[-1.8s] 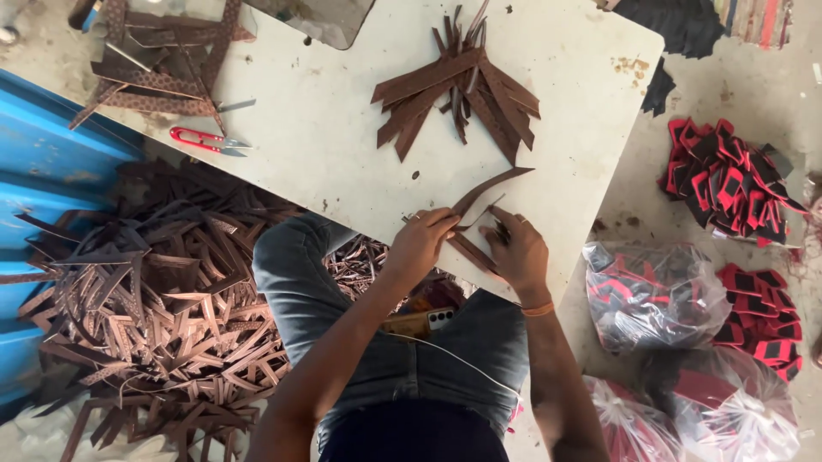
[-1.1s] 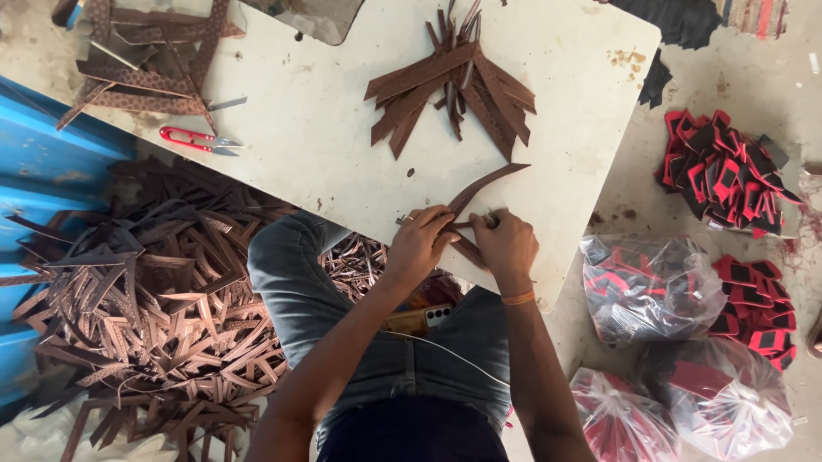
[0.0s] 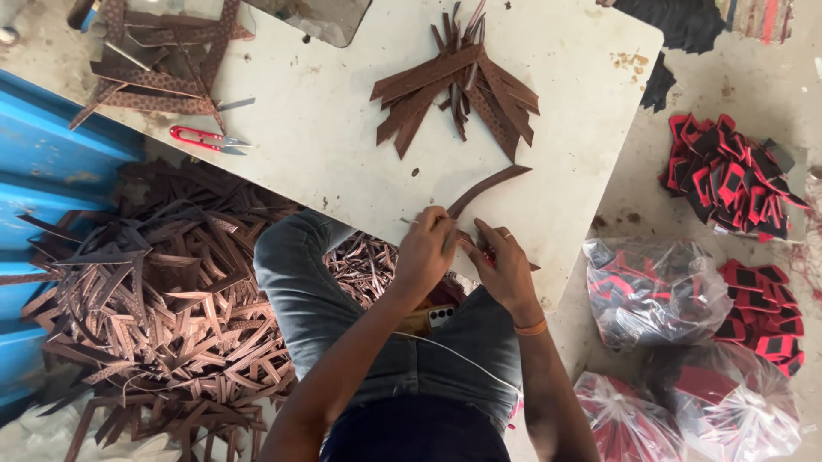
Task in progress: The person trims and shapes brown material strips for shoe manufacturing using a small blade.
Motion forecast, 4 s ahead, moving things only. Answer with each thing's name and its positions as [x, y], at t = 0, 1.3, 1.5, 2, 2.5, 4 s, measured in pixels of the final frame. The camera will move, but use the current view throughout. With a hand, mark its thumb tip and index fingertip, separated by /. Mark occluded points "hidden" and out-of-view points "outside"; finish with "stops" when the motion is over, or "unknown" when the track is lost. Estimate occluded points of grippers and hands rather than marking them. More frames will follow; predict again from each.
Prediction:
thread snips with metal blades: [485, 249] [460, 238] [469, 240] [461, 234] stops
right hand: [465, 246]/[477, 221] [459, 237]/[458, 229] [462, 240]/[464, 229] [462, 235]/[464, 226] [461, 236]/[464, 228] [458, 239]/[474, 242]

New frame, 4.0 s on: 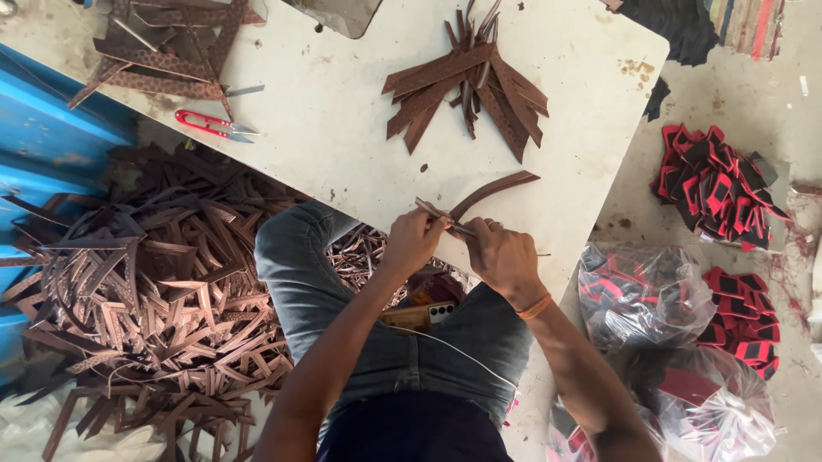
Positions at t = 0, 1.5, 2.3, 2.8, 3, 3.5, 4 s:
thin brown strip: [435, 212] [432, 216] [420, 212] [417, 211] [429, 217] [423, 213] [411, 208]
left hand: [446, 219]/[444, 219] [441, 221]/[444, 218] [432, 219]/[435, 216] [431, 220]/[433, 217] [436, 224]/[431, 219] [429, 218]/[428, 217] [421, 216]/[424, 215]
right hand: [461, 231]/[476, 235] [462, 233]/[472, 231] [456, 229]/[465, 227] stops

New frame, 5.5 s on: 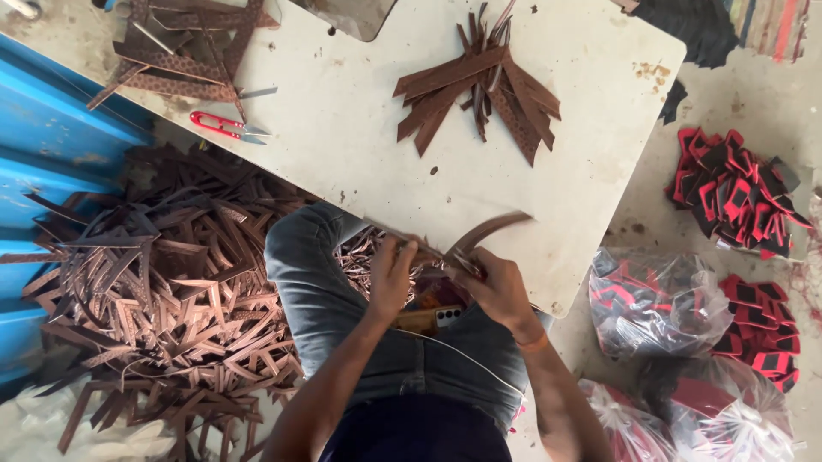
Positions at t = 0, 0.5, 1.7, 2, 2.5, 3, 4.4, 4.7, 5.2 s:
thread snips with metal blades: [467, 266] [462, 284] [542, 282] [434, 319] [536, 227] [537, 242] [514, 215] [507, 239] [494, 235]
brown V-shaped strap: [462, 248] [459, 262] [527, 252] [430, 272] hidden hidden hidden hidden hidden
brown V-shaped strap: [488, 58] [488, 58] [488, 58] [488, 58] [488, 58] [506, 59] [487, 208] [486, 207] [476, 216]
thin brown strip: [414, 243] [413, 261] [352, 226] hidden hidden hidden hidden hidden hidden
thin brown strip: hidden hidden hidden hidden hidden hidden [490, 220] [482, 231] [464, 233]
left hand: [412, 243]/[420, 240] [403, 263]/[405, 259] [351, 213]/[361, 215] [398, 280]/[400, 283] [256, 278]/[253, 264] [467, 79]/[458, 66] [474, 232]/[467, 222] [469, 239]/[472, 223] [454, 224]/[454, 222]
right hand: [451, 270]/[462, 268] [448, 290]/[457, 283] [526, 268]/[522, 264] [440, 320]/[425, 305] [515, 217]/[511, 211] [514, 234]/[510, 230] [498, 212]/[512, 212] [485, 233]/[487, 229] [482, 234]/[490, 229]

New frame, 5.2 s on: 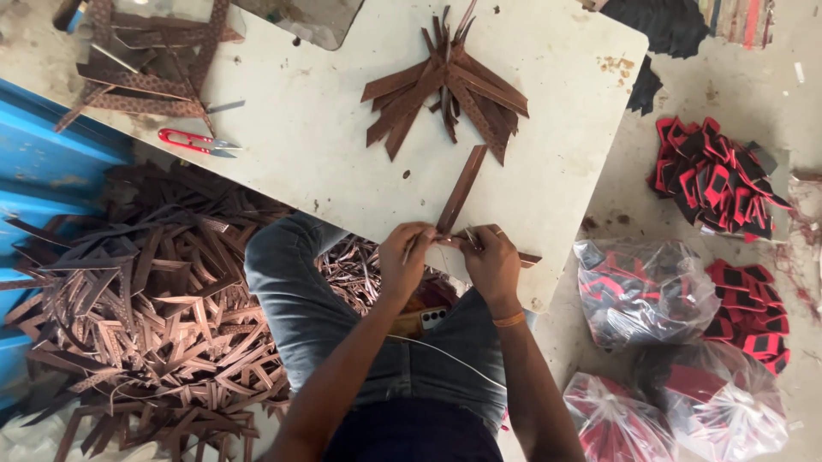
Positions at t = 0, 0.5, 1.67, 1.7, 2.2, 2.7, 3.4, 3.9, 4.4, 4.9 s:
thread snips with metal blades: [473, 240] [468, 240] [451, 235] [451, 234] [459, 262] [456, 239] [449, 238] [459, 259] [510, 236] [454, 282]
brown V-shaped strap: [446, 223] [446, 222] [441, 222] [439, 220] [440, 247] [445, 223] [446, 222] [436, 243] [475, 222] [473, 222]
thin brown strip: [443, 240] [444, 236] [426, 235] [425, 233] [419, 247] [422, 232] [410, 234] [391, 242] [394, 236] [425, 271]
left hand: [432, 231]/[432, 229] [436, 229]/[438, 230] [417, 231]/[425, 234] [413, 231]/[423, 232] [409, 234]/[419, 234] [422, 230]/[422, 225] [417, 227]/[421, 230] [398, 231]/[410, 235] [378, 230]/[393, 234] [420, 270]/[426, 269]
right hand: [460, 240]/[468, 234] [462, 244]/[468, 223] [450, 238]/[457, 238] [449, 239]/[454, 237] [445, 262]/[447, 262] [448, 248]/[460, 226] [443, 242]/[446, 234] [442, 258]/[451, 244] [491, 235]/[501, 218] [446, 280]/[439, 268]

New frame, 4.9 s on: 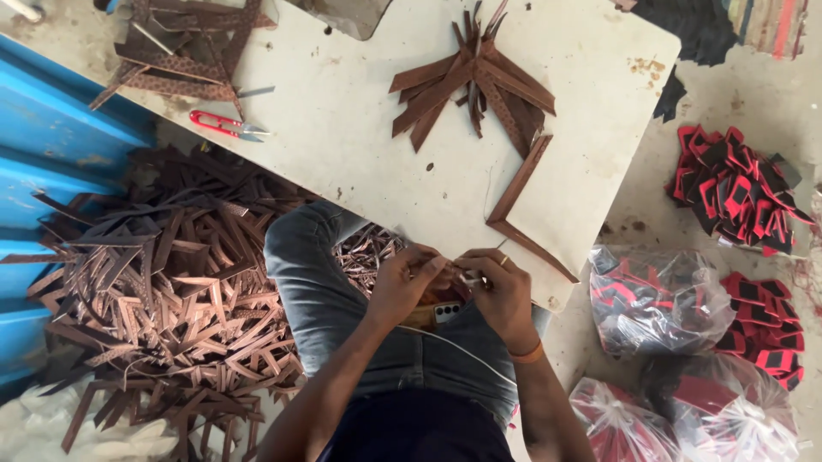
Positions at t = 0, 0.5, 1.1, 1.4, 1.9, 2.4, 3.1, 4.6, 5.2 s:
thread snips with metal blades: [473, 276] [499, 281] [473, 281] [487, 281] [493, 293] [509, 288] [530, 282] [536, 257] [538, 249]
brown V-shaped strap: [471, 65] [471, 65] [471, 65] [471, 65] [471, 65] [471, 65] [471, 65] [471, 65] [488, 69]
thin brown strip: [443, 264] [454, 261] [446, 272] [450, 277] [452, 280] [449, 269] [450, 277] hidden hidden
left hand: [438, 263]/[444, 263] [433, 262]/[436, 258] [435, 270]/[440, 264] [438, 275]/[442, 269] [441, 279]/[446, 273] [423, 270]/[427, 265] [410, 275]/[414, 270] [263, 277]/[274, 265] [431, 118]/[425, 111]
right hand: [464, 273]/[458, 261] [479, 284]/[496, 251] [465, 289]/[467, 262] [471, 293]/[470, 268] [467, 281]/[466, 274] [530, 271]/[512, 283] [512, 271]/[508, 268] [509, 243]/[506, 237] [519, 241]/[509, 237]

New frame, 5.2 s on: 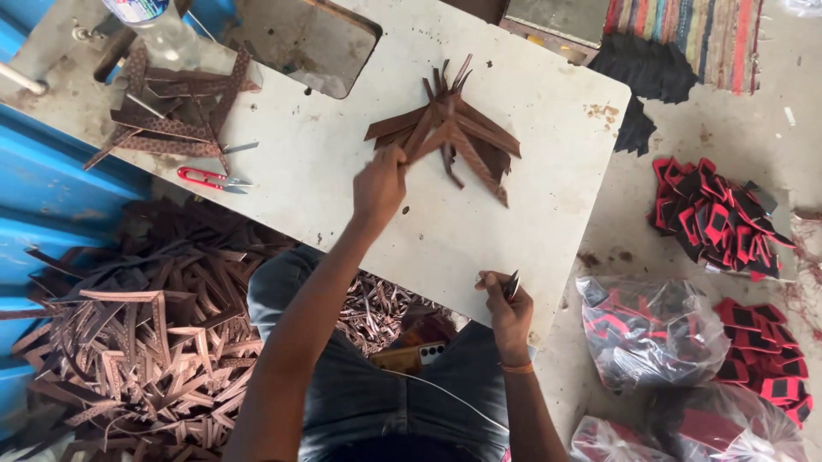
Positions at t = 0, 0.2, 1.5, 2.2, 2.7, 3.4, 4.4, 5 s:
thread snips with metal blades: [511, 286] [537, 282] hidden [453, 275] stops
brown V-shaped strap: [446, 124] [476, 243] [439, 258] [437, 254] [433, 254] [436, 257] [433, 258] [430, 261]
left hand: [404, 166]/[398, 161] [409, 212]/[411, 209] [441, 278]/[435, 265] [432, 262]/[432, 260] [431, 280]/[432, 269] [428, 263]/[430, 260] [432, 279]/[432, 271] [426, 281]/[431, 273]
right hand: [492, 279]/[484, 275] [525, 275]/[501, 268] [453, 282]/[451, 280] [452, 277]/[453, 266] [444, 275]/[443, 270] [446, 276]/[452, 273] stops

